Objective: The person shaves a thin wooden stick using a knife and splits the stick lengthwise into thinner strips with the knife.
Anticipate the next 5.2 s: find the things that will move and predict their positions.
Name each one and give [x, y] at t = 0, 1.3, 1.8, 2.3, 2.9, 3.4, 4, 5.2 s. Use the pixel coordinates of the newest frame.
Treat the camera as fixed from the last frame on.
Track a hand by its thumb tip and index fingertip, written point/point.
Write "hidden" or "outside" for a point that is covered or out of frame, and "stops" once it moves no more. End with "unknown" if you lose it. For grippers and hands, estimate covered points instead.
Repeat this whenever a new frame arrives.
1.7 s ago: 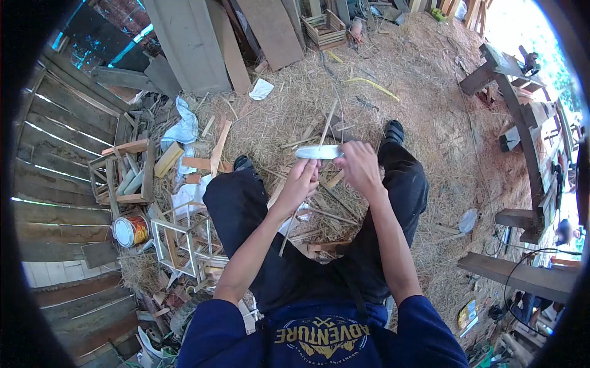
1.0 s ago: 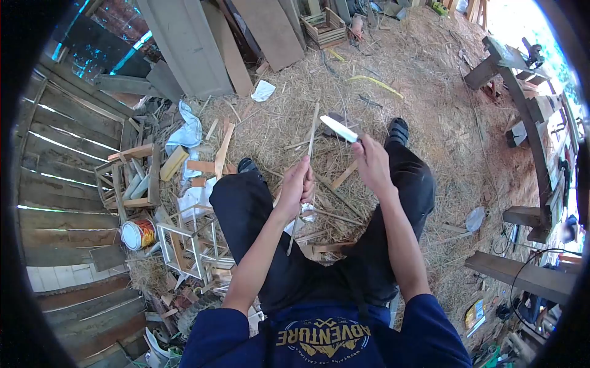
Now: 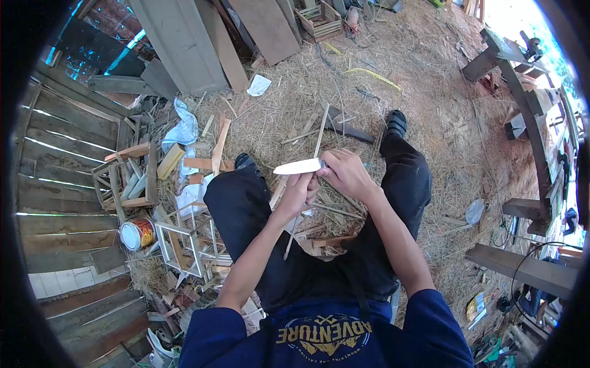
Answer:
knife with a steel blade and dark handle: [311, 166] [310, 155] [310, 163] [327, 155] [366, 120] [309, 159] stops
left hand: [311, 167]/[313, 179] [309, 158]/[314, 172] [310, 168]/[315, 180] [315, 171]/[316, 177] [315, 169]/[323, 177] [310, 161]/[316, 167] [309, 168]/[314, 172] [309, 164]/[314, 171]
right hand: [318, 170]/[329, 164] [319, 161]/[328, 158] [316, 171]/[328, 163] [334, 158]/[347, 156] [370, 132]/[373, 141] [319, 164]/[324, 160] [320, 167]/[328, 160] [316, 169]/[325, 163]

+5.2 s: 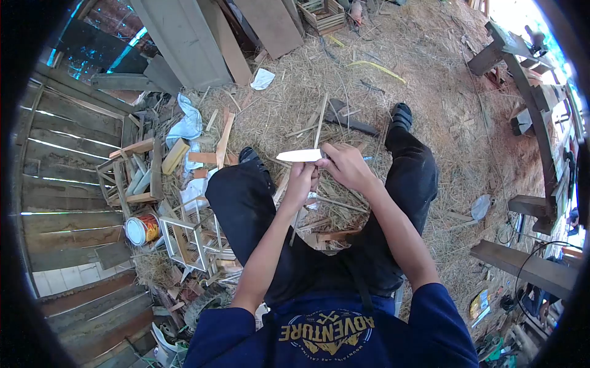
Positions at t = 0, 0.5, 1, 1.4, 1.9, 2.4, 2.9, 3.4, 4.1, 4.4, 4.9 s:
knife with a steel blade and dark handle: [312, 155] [320, 157] [351, 130] [317, 161] [325, 160] [375, 122] [327, 137] [316, 152] [360, 136] [318, 149] [324, 156]
left hand: [312, 156]/[317, 164] [317, 161]/[319, 173] [316, 165]/[319, 177] [316, 168]/[319, 170] [318, 168]/[322, 173] [307, 165]/[313, 173] [308, 154]/[316, 158] [315, 161]/[318, 164] [308, 166]/[313, 156] [311, 160]/[315, 153] [319, 167]/[325, 169]
right hand: [318, 162]/[328, 155] [325, 161]/[338, 155] [354, 140]/[366, 144] [322, 169]/[336, 163] [328, 165]/[345, 158] [374, 130]/[386, 141] [330, 146]/[344, 147] [317, 160]/[335, 157] [360, 144]/[374, 154] [321, 156]/[337, 156] [324, 164]/[340, 158]

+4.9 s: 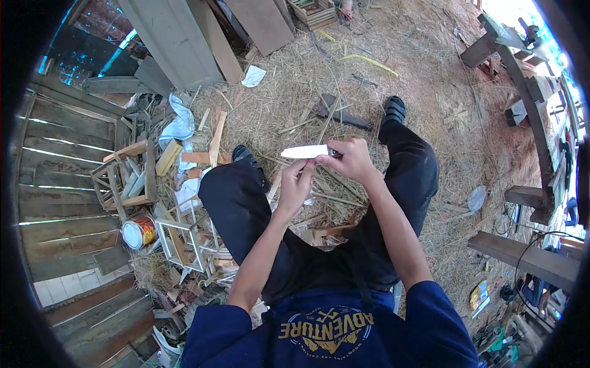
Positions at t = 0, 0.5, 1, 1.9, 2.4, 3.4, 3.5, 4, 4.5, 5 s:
knife with a steel blade and dark handle: [316, 151] [372, 120] [313, 146] [374, 97] [300, 155] [387, 98] [371, 113] [303, 151] [312, 151] [321, 150]
thin wooden stick: [308, 169] [304, 172] [300, 168] [300, 173] [300, 170] [293, 178] [292, 178] [299, 178] [304, 179] [303, 177]
left hand: [312, 163]/[318, 165] [308, 170]/[310, 158] [305, 160]/[305, 149] [300, 172]/[303, 154] [301, 162]/[307, 165] [295, 170]/[301, 155] [292, 165]/[297, 151] [299, 163]/[305, 156] [305, 168]/[310, 160] [306, 167]/[307, 152]
right hand: [317, 160]/[333, 153] [371, 126]/[384, 138] [316, 153]/[331, 152] [374, 104]/[384, 120] [301, 163]/[318, 157] [384, 107]/[393, 122] [369, 120]/[382, 132] [305, 160]/[321, 155] [315, 158]/[329, 152] [324, 156]/[339, 156]

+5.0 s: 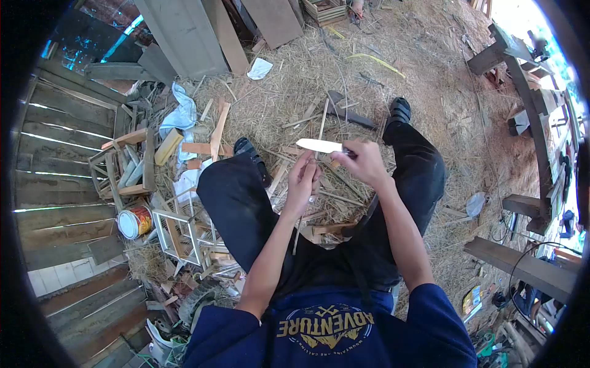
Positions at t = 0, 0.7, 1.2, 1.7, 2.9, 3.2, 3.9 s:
knife with a steel blade and dark handle: [331, 147] [334, 150] [399, 97] [320, 152] [354, 127] [310, 150] [356, 131]
left hand: [314, 163]/[315, 148] [318, 166]/[325, 158] [311, 168]/[315, 151] [304, 161]/[310, 151] [306, 159]/[308, 144] [305, 155]/[312, 153] [321, 169]/[325, 155]
right hand: [334, 153]/[348, 154] [333, 160]/[347, 151] [390, 107]/[397, 122] [322, 159]/[337, 155] [351, 134]/[364, 141] [312, 158]/[329, 155] [356, 138]/[369, 138]

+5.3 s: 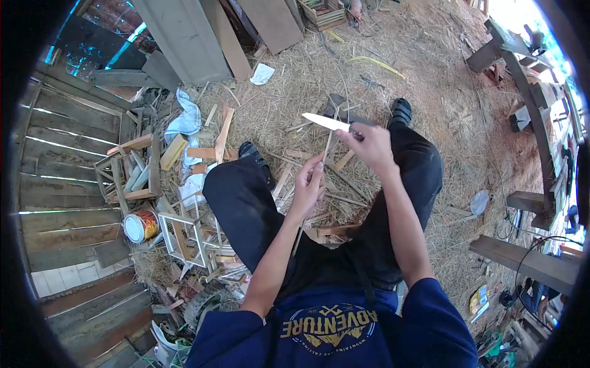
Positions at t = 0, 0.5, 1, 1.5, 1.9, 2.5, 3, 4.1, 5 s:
knife with a steel blade and dark handle: [337, 126] [356, 123] [326, 142] [335, 124] [324, 139] [331, 133] [349, 120] [321, 152] [350, 119]
left hand: [321, 165]/[326, 155] [313, 164]/[319, 154] [319, 167]/[325, 157] [319, 167]/[324, 157] [321, 171]/[326, 161] [322, 168]/[326, 160] [325, 170]/[331, 161] [318, 165]/[320, 157] [323, 168]/[326, 170]
right hand: [336, 140]/[349, 137] [353, 128]/[367, 136] [330, 151]/[347, 147] [334, 137]/[349, 136] [328, 146]/[347, 146] [333, 142]/[350, 143] [342, 133]/[354, 135] [328, 153]/[343, 151] [341, 136]/[355, 141]

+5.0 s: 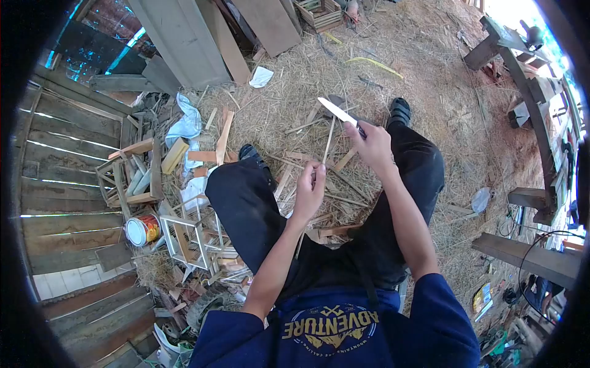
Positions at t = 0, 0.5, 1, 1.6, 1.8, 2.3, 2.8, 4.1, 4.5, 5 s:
knife with a steel blade and dark handle: [348, 119] [372, 99] [393, 101] [380, 103] [377, 115] [345, 121] [319, 127] [325, 137] [331, 129] [349, 123]
thin wooden stick: [317, 184] [318, 170] [310, 139] [297, 147] [280, 136] [266, 81] [258, 60] [333, 84] [336, 86] [340, 106]
left hand: [322, 167]/[325, 170] [329, 156]/[332, 148] [321, 138]/[327, 124] [306, 149]/[323, 132] [299, 141]/[310, 126] [287, 125]/[281, 110] [296, 128]/[304, 128] [317, 144]/[323, 154] [318, 141]/[323, 151] [321, 152]/[325, 162]
right hand: [339, 135]/[353, 140] [364, 114]/[368, 108] [377, 114]/[378, 111] [366, 119]/[367, 115] [363, 136]/[364, 132] [331, 144]/[331, 146] [308, 147]/[309, 152] [333, 145]/[341, 133] [337, 138]/[352, 129] [354, 131]/[368, 127]

